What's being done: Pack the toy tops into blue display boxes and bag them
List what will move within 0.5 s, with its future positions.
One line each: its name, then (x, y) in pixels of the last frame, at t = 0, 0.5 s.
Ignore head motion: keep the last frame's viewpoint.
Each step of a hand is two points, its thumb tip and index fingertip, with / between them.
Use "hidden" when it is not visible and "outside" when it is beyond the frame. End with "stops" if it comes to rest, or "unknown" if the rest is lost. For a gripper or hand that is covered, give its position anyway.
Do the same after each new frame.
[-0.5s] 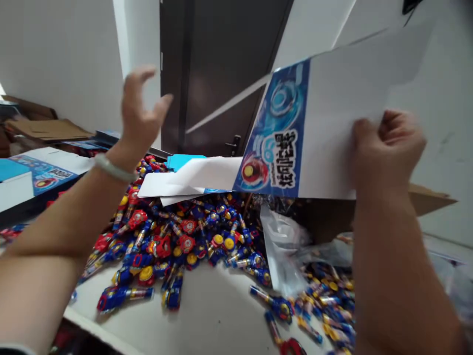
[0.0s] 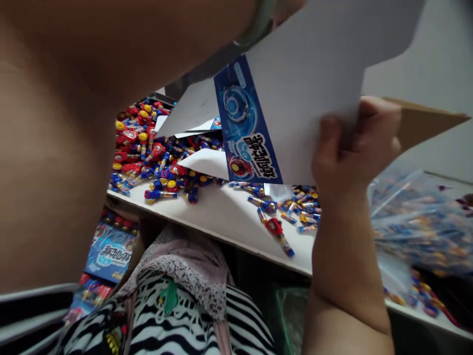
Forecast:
blue-and-white display box: (285, 108) (279, 211)
right hand: (343, 113)/(342, 100) (275, 192)/(271, 200)

